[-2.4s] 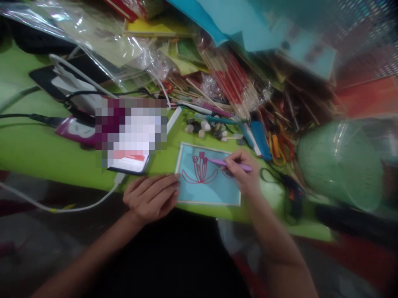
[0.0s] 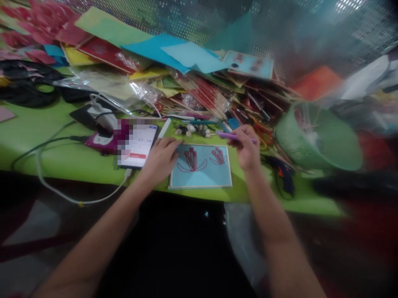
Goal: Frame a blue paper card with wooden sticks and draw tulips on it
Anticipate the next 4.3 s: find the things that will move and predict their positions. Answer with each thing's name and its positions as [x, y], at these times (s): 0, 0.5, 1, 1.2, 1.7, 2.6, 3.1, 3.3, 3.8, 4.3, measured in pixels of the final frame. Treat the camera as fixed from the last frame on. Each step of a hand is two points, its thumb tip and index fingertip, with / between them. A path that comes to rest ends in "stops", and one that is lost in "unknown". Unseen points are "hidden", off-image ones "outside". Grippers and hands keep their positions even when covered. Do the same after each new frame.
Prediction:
purple pen: [236, 137] [223, 141] [209, 150] stops
left hand: [177, 151]/[184, 143] [177, 149]/[185, 144] [180, 160]/[184, 152] stops
right hand: [236, 129]/[234, 136] [220, 139]/[219, 138] [202, 149]/[207, 150] stops

